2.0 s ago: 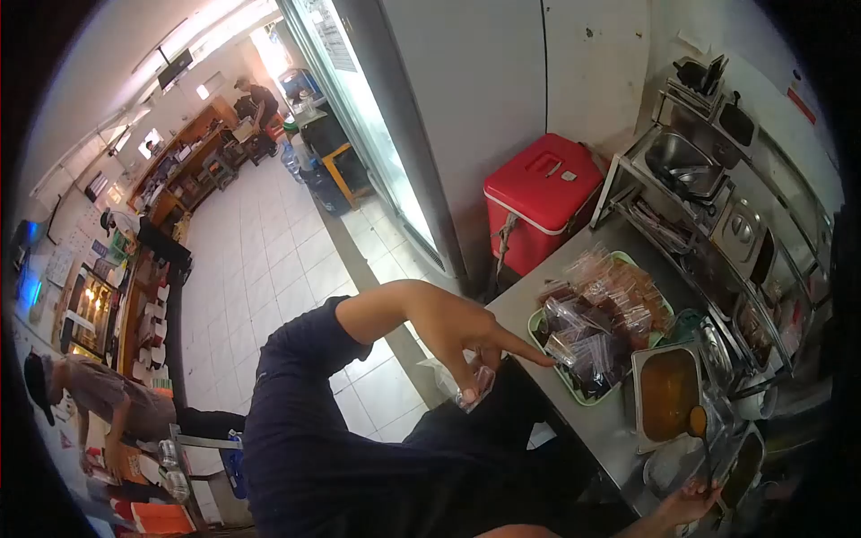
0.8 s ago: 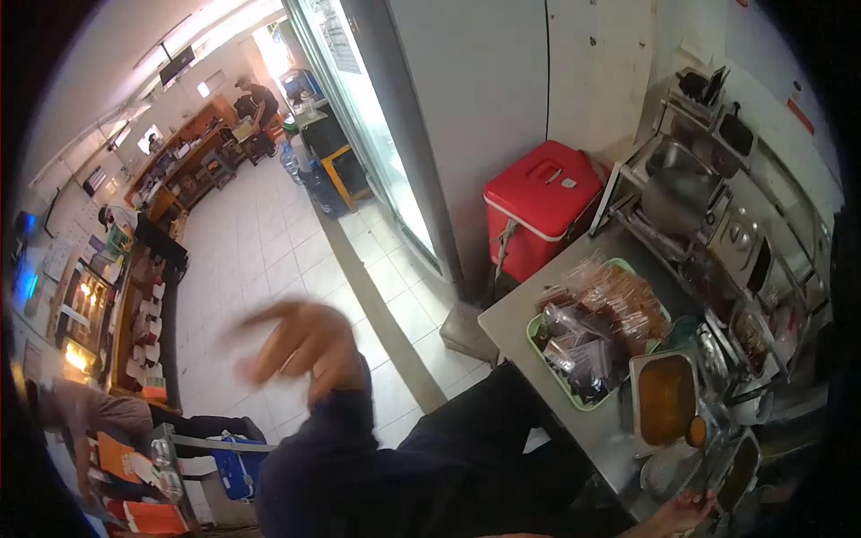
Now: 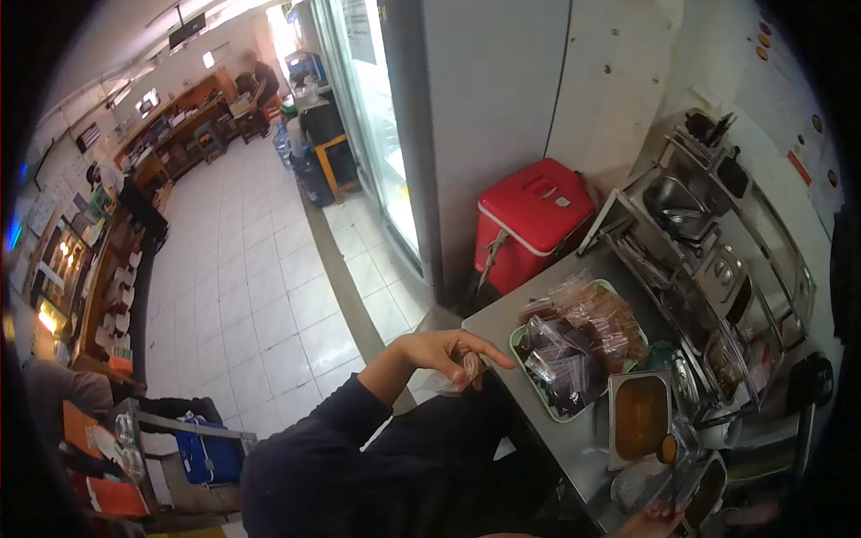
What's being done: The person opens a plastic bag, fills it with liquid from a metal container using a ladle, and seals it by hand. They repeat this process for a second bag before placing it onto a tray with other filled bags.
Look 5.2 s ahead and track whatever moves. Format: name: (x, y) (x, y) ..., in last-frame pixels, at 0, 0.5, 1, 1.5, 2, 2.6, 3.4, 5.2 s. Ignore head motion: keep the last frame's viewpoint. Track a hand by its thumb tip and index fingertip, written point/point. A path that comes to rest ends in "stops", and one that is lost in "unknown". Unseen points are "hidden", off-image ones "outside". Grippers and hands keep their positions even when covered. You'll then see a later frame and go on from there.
small clear plastic bag: (453, 377) (476, 387) (480, 394) (490, 393) (492, 397) (496, 398) (443, 409) hidden
left hand: (460, 383)/(510, 360) (493, 378)/(520, 377) (502, 370)/(502, 381) (509, 370)/(505, 383) (505, 374)/(504, 384) (506, 372)/(506, 383) (460, 402)/(458, 400) (506, 413)/(500, 404)
right hand: (681, 524)/(682, 508) (679, 523)/(679, 510) (681, 516)/(681, 499) (677, 524)/(678, 507) (688, 513)/(688, 498) (682, 513)/(673, 515) (687, 510)/(685, 498) (681, 531)/(677, 528)

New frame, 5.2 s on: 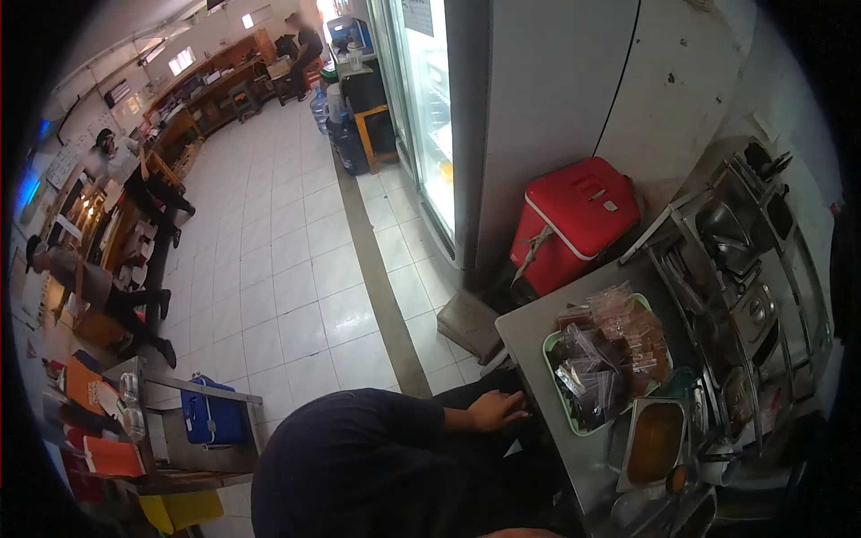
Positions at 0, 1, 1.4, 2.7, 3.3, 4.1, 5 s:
small clear plastic bag: hidden (522, 414) hidden hidden hidden (508, 439) (520, 477)
left hand: (525, 415)/(520, 404) (530, 418)/(529, 410) (527, 412)/(522, 405) (525, 413)/(524, 405) (528, 404)/(528, 395) (529, 422)/(519, 430) (547, 478)/(534, 484)
right hand: outside outside outside/(675, 532) stops

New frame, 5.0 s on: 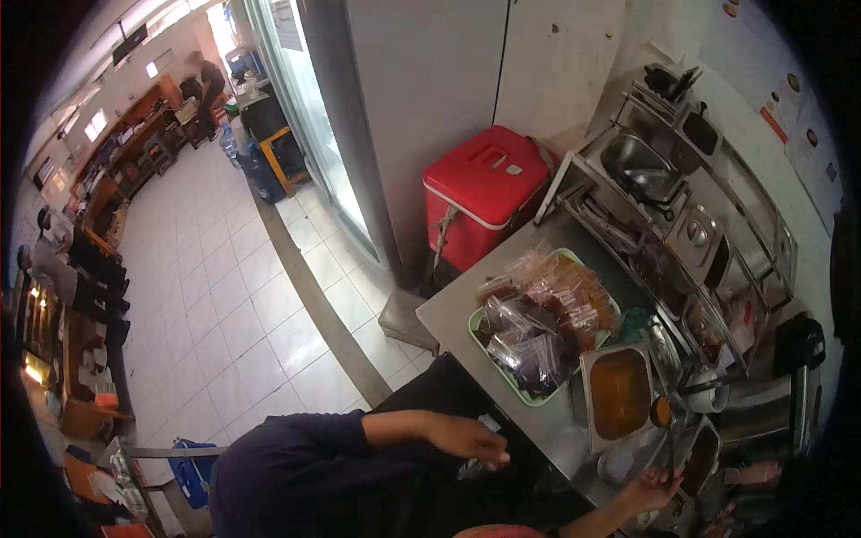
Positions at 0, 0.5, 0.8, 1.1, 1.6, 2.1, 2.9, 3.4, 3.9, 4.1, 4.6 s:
black ladle: (670, 437) (663, 436) (666, 434) (676, 430) (666, 431) (669, 423) (672, 412) (657, 406) (674, 417) (635, 408) (634, 403)
small clear plastic bag: (479, 463) (526, 462) (538, 434) (554, 381) (583, 362) (626, 369) (634, 364) (633, 358) (625, 353) (599, 348) (562, 373)
left hand: (506, 458)/(498, 465) (538, 466)/(542, 452) (544, 445)/(551, 425) (553, 379)/(559, 353) (591, 379)/(595, 343) (630, 390)/(641, 332) (642, 388)/(648, 325) (641, 384)/(647, 319) (631, 375)/(637, 317) (611, 375)/(616, 324) (570, 395)/(576, 351)
right hand: (683, 478)/(677, 472) (678, 478)/(673, 469) (678, 487)/(673, 478) (687, 484)/(683, 475) (683, 494)/(678, 480) (690, 484)/(681, 469) (689, 484)/(686, 465) (656, 476)/(667, 459) (689, 462)/(682, 453) (672, 426)/(672, 419) (565, 386)/(585, 376)

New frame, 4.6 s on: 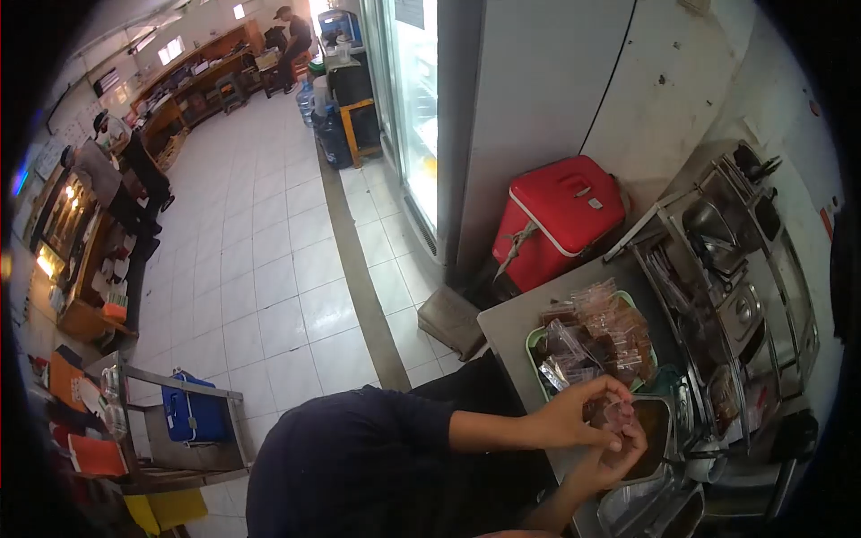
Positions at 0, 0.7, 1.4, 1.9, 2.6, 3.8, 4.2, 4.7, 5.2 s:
small clear plastic bag: (612, 417) (613, 437) (627, 446) (667, 380) (651, 372) hidden hidden hidden hidden
small clear plastic bag: hidden hidden hidden hidden (636, 498) (632, 466) (627, 448) (605, 442) (619, 442)
left hand: (617, 439)/(630, 400) (605, 437)/(621, 396) (616, 455)/(636, 441) (679, 368)/(683, 361) (652, 372)/(658, 368) (622, 460)/(630, 451) (615, 448)/(618, 442) (615, 417)/(608, 413) (598, 456)/(630, 441)
right hand: (610, 429)/(628, 424) (623, 452)/(628, 448) (621, 458)/(624, 456) (646, 519)/(656, 514) (632, 505)/(640, 503) (638, 477)/(654, 473) (633, 463)/(645, 460) (596, 480)/(604, 472) (601, 478)/(611, 463)

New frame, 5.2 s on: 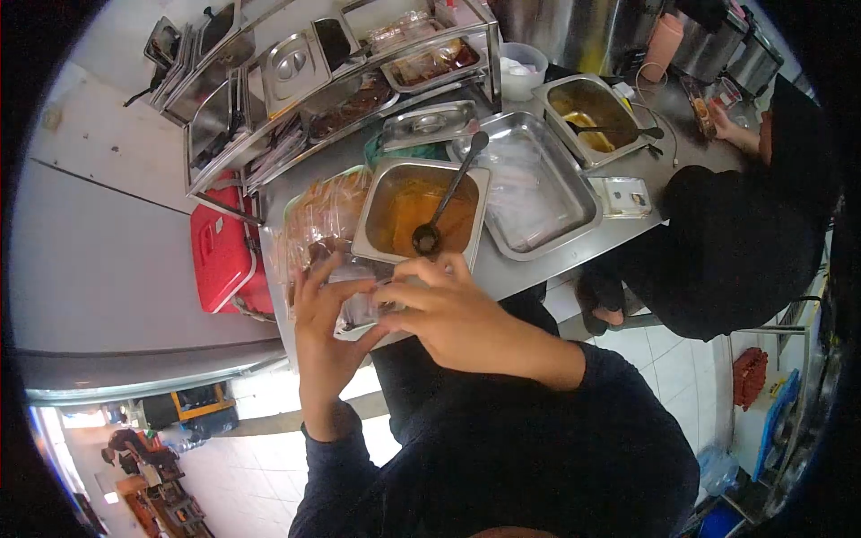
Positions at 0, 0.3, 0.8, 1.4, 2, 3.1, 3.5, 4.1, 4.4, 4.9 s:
black ladle: (451, 190) (450, 190) (474, 230) (449, 238) (477, 267) (487, 170) (494, 174) (486, 154) (474, 148) (467, 157)
small clear plastic bag: (361, 307) (341, 289) (373, 247) (371, 272) (376, 286) (355, 238) (354, 234) (378, 220) (380, 212) (369, 216)
left hand: (388, 322)/(365, 287) (324, 291)/(331, 277) (339, 233)/(364, 212) (332, 274)/(347, 241) (339, 283)/(351, 249) (372, 247)/(341, 229) (374, 230)/(340, 218) (410, 217)/(336, 191) (413, 207)/(329, 182) (404, 206)/(325, 181)
right hand: (412, 325)/(389, 317) (488, 149)/(501, 139) (508, 227)/(500, 217) (504, 265)/(497, 250) (541, 260)/(521, 262) (578, 192)/(550, 185) (584, 195)/(555, 188) (596, 181)/(563, 171) (604, 175)/(563, 162) (608, 194)/(570, 170)

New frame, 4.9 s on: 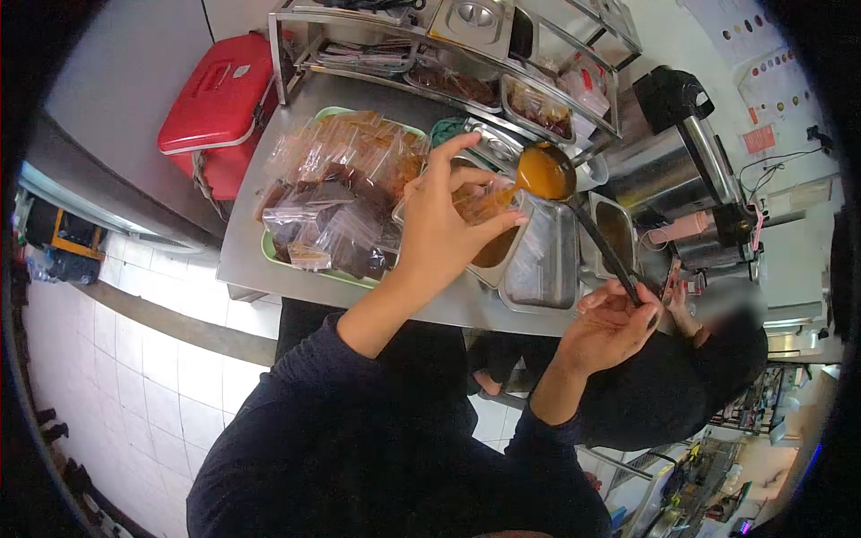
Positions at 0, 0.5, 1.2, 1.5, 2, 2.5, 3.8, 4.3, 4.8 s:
black ladle: (589, 229) (581, 240) (568, 201) (515, 218) (505, 208) (496, 208) (496, 227) (504, 207) (504, 207)
small clear plastic bag: (487, 203) (484, 200) (429, 215) (298, 220) (301, 215) (314, 219) (281, 236) (443, 245) (447, 277)
left hand: (522, 221)/(475, 141) (516, 218)/(469, 138) (450, 243)/(390, 158) (331, 238)/(261, 171) (331, 232)/(266, 168) (342, 238)/(281, 170) (302, 255)/(264, 212) (439, 272)/(417, 230) (433, 270)/(401, 230)
right hand: (652, 315)/(642, 288) (627, 355)/(629, 318) (626, 265)/(607, 251) (577, 237)/(560, 234) (559, 220)/(545, 219) (542, 232)/(535, 224) (552, 236)/(548, 232) (446, 265)/(464, 247) (458, 280)/(465, 272)

